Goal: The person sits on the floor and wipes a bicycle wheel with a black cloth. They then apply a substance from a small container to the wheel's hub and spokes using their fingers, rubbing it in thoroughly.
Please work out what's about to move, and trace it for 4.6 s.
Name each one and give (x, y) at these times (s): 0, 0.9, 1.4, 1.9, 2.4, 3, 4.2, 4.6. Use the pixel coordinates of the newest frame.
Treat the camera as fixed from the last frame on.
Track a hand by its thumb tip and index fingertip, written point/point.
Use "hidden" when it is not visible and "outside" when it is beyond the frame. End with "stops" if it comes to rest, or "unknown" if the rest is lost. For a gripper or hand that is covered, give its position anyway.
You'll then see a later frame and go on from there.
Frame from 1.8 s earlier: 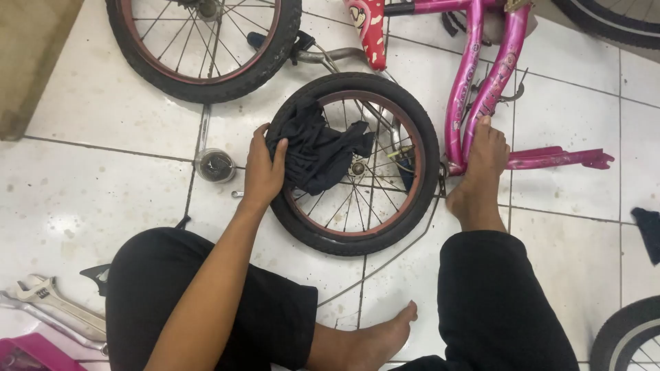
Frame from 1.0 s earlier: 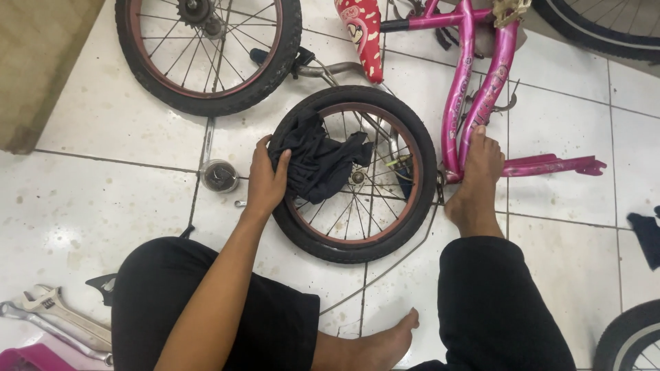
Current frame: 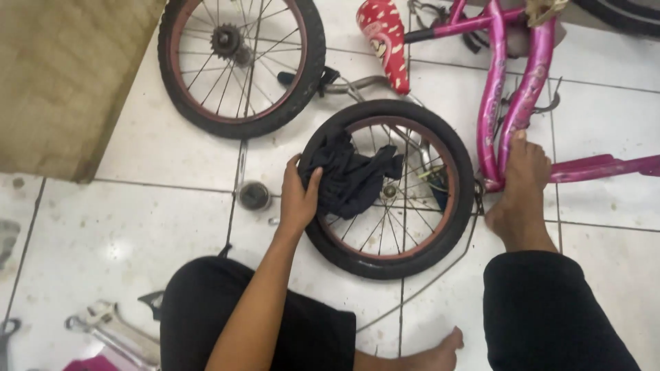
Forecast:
black wiping cloth: (350, 176) (350, 169) (347, 168) (348, 169) (330, 171) (355, 173) (351, 160) (352, 164)
left hand: (318, 168)/(300, 154) (319, 162)/(302, 147) (319, 161)/(301, 146) (319, 161)/(303, 147) (295, 145)/(304, 151) (288, 149)/(311, 151) (294, 144)/(309, 140) (301, 148)/(309, 149)
right hand: (491, 195)/(513, 144) (523, 137)/(512, 156) (480, 189)/(510, 137) (505, 142)/(500, 149) (358, 206)/(346, 163) (319, 213)/(315, 195) (322, 180)/(322, 167) (328, 174)/(327, 164)

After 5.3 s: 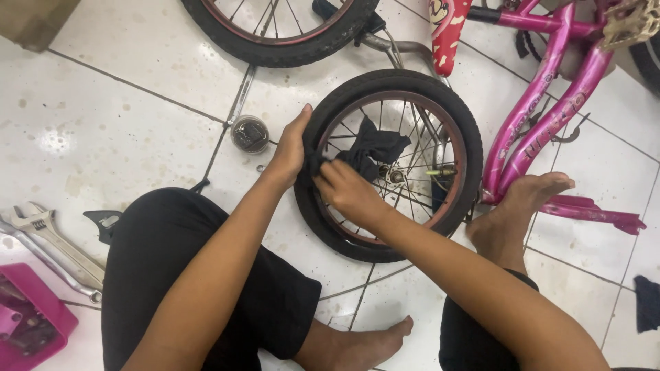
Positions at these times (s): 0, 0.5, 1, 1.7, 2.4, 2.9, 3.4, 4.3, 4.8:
black wiping cloth: (366, 151) (357, 163) (363, 169) (415, 182) (418, 205) (383, 112) (368, 120) (366, 142) (369, 136)
left hand: (314, 94)/(321, 107) (314, 97)/(321, 105) (323, 104)/(324, 107) (328, 145)/(310, 102) (325, 146)/(301, 114) (314, 114)/(306, 127) (314, 113)/(311, 125) (313, 100)/(316, 115) (309, 103)/(313, 115)
right hand: (319, 184)/(316, 179) (325, 203)/(318, 200) (330, 217)/(327, 213) (399, 173)/(411, 172) (407, 171)/(421, 186) (366, 116)/(383, 97) (370, 130)/(369, 108) (324, 194)/(318, 174) (333, 177)/(327, 153)

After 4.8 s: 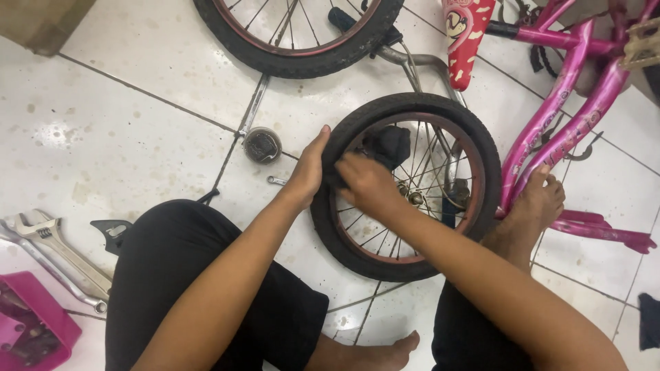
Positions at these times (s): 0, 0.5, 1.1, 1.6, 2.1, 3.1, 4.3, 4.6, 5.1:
small bicycle wheel with red rim and plain hub: (406, 188) (406, 188) (406, 188) (406, 187) (407, 189) (404, 193) (393, 190) (410, 196) (481, 195)
black wiping cloth: (382, 150) (380, 146) (361, 145) (363, 160) (374, 154) (397, 163) (474, 224) (499, 236) (509, 321)
left hand: (327, 120)/(328, 129) (330, 114)/(330, 124) (324, 124)/(326, 129) (322, 122)/(326, 131) (326, 122)/(327, 131) (336, 138)/(333, 147) (355, 199)/(373, 199) (363, 197)/(381, 201) (420, 230)/(432, 170)
right hand: (343, 189)/(339, 166) (340, 178)/(337, 153) (365, 139)/(374, 121) (332, 210)/(323, 199) (379, 133)/(390, 123) (425, 135)/(431, 121) (475, 206)/(486, 198) (501, 208)/(512, 189) (518, 273)/(583, 249)

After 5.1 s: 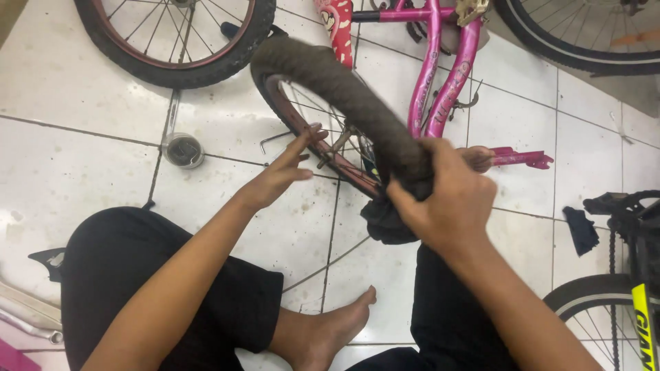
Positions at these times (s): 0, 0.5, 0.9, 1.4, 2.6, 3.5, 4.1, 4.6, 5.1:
small bicycle wheel with red rim and plain hub: (340, 126) (279, 165) (282, 165) (285, 165) (283, 168) (276, 156) (287, 166) (284, 167) (277, 166)
black wiping cloth: (390, 218) (330, 298) (363, 210) (334, 216) (331, 222) (246, 143) (269, 139) (266, 141) (255, 170)
left hand: (316, 172)/(321, 126) (225, 126)/(279, 124) (252, 128)/(283, 121) (245, 125)/(285, 121) (213, 107)/(268, 96) (183, 122)/(233, 90) (207, 135)/(244, 112) (206, 142)/(247, 114) (211, 139)/(258, 104)
right hand: (388, 180)/(419, 144) (308, 270)/(316, 250) (340, 183)/(346, 167) (316, 177)/(322, 174) (313, 181)/(323, 191) (244, 166)/(237, 135) (253, 119)/(253, 109) (262, 134)/(259, 120) (216, 203)/(261, 153)

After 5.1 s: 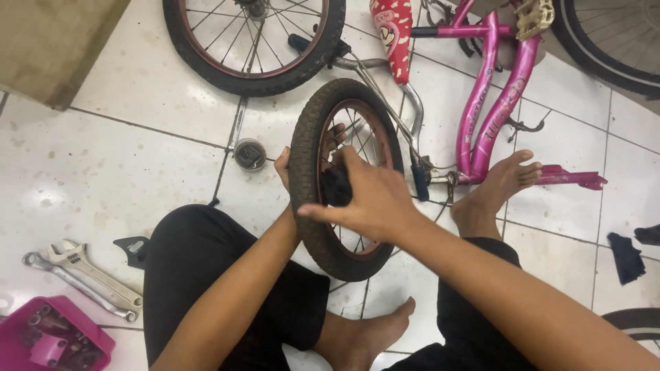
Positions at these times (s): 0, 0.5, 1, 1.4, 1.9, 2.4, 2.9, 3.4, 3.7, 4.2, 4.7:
small bicycle wheel with red rim and plain hub: (345, 179) (399, 203) (481, 232) (525, 245) (553, 245) (545, 219) (527, 223) stops
small bicycle wheel with red rim and sprocket: (254, 23) (254, 23) (254, 23) (254, 23) (254, 23) (254, 23) (254, 23) (254, 23) (254, 23) (254, 23) (260, 10)
black wiping cloth: (336, 185) (416, 242) (493, 296) (540, 306) (587, 292) (625, 279) (559, 287) (490, 249) (421, 202) (288, 89) (240, 79)
left hand: (288, 151)/(330, 120) (391, 181)/(399, 140) (464, 250)/(463, 227) (515, 255)/(498, 254) (581, 259)/(558, 255) (564, 233)/(542, 236) (529, 250)/(547, 233) (477, 236)/(483, 230) (413, 190)/(426, 179) (284, 81)/(293, 64) (229, 79)/(236, 66)
right hand: (306, 215)/(338, 168) (383, 271)/(403, 225) (509, 293)/(518, 286) (568, 323)/(583, 300) (619, 294)/(620, 290) (617, 261)/(641, 268) (540, 259)/(556, 246) (488, 237)/(496, 227) (421, 181)/(426, 172) (301, 39)/(291, 40) (262, 51)/(288, 20)

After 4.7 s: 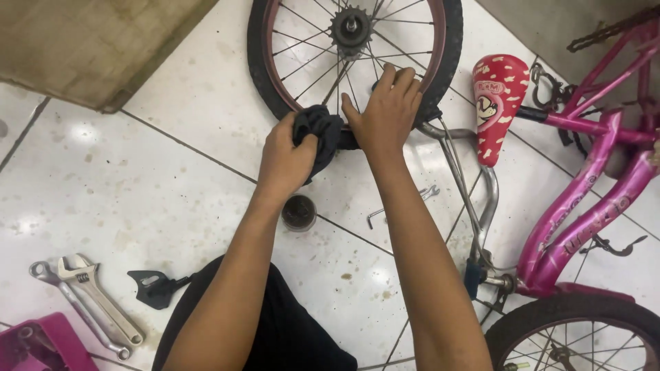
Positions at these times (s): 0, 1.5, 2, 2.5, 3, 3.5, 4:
small bicycle wheel with red rim and sprocket: (355, 41) (376, 48) (512, 94) (530, 232) (457, 248) (429, 246) (434, 249)
black wiping cloth: (319, 136) (313, 139) (372, 172) (395, 291) (393, 297) (409, 264) (397, 243)
left hand: (307, 137)/(317, 117) (317, 124)/(287, 118) (379, 168)/(384, 156) (408, 298)/(436, 286) (410, 287)/(418, 293) (426, 257)/(431, 254) (396, 231)/(408, 233)
right hand: (345, 94)/(387, 70) (388, 100)/(393, 86) (500, 154)/(519, 143) (520, 296)/(531, 281) (462, 302)/(470, 282) (433, 293)/(439, 284) (457, 299)/(470, 287)

